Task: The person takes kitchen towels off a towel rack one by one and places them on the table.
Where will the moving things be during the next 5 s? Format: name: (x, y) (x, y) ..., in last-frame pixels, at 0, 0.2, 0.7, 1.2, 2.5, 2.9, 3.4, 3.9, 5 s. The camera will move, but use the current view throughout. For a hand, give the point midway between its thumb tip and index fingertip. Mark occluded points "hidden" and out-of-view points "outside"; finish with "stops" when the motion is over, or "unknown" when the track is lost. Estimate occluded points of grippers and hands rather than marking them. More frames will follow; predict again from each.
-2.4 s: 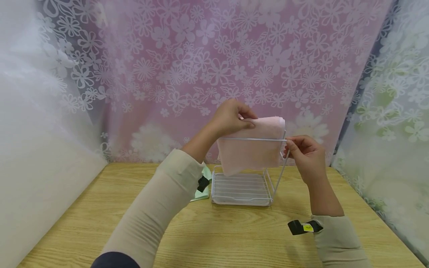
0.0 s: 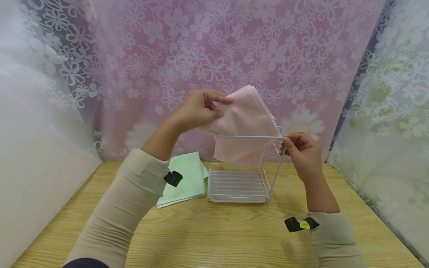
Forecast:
pink folded towel: (244, 121) (241, 115) (234, 112) (229, 114) (207, 127) (199, 126) (179, 132) (159, 149) (144, 170)
left hand: (231, 109) (227, 108) (214, 107) (209, 111) (184, 123) (176, 124) (159, 122) (151, 133) (137, 154)

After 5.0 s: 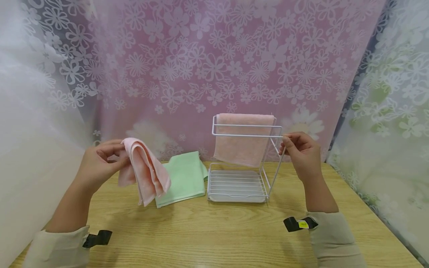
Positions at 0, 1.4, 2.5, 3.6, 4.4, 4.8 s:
pink folded towel: (144, 170) (131, 190) (129, 181) (132, 186) stops
left hand: (137, 153) (127, 171) (123, 160) stops

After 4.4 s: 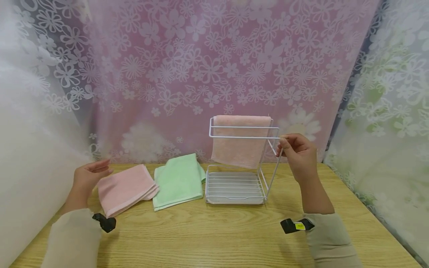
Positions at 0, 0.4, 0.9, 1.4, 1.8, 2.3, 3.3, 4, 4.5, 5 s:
left hand: (118, 163) (120, 164) (123, 164) (127, 163) (130, 164) (136, 165) (148, 164) (156, 164) (161, 164) (170, 162)

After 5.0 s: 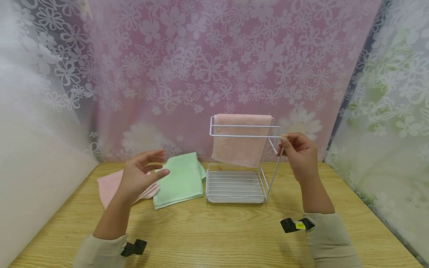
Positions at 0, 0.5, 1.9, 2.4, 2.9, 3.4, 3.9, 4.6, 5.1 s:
left hand: (171, 161) (182, 159) (214, 145) (222, 138) (228, 130) (236, 125) (238, 120) (246, 116) (250, 117)

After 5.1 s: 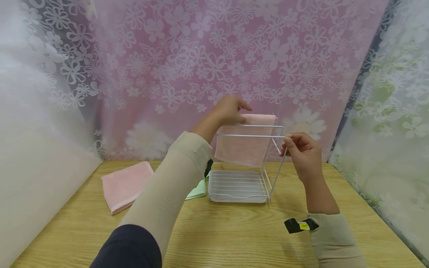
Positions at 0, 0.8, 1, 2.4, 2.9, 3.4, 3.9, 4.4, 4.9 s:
pink towel with a white tag: (244, 140) (245, 140) (245, 140) (246, 135) (246, 134) (246, 132) (247, 131) stops

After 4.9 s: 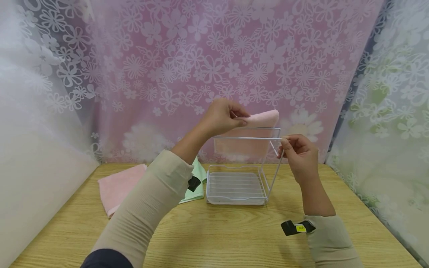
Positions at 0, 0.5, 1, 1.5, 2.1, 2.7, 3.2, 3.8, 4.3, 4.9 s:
pink towel with a white tag: (245, 131) (247, 129) (249, 128) (250, 126) (245, 125) (236, 125) (231, 125) (223, 127) (212, 128) (193, 126)
left hand: (252, 121) (251, 125) (250, 128) (249, 130) (241, 131) (227, 131) (220, 136) (209, 139) (196, 141) (170, 141)

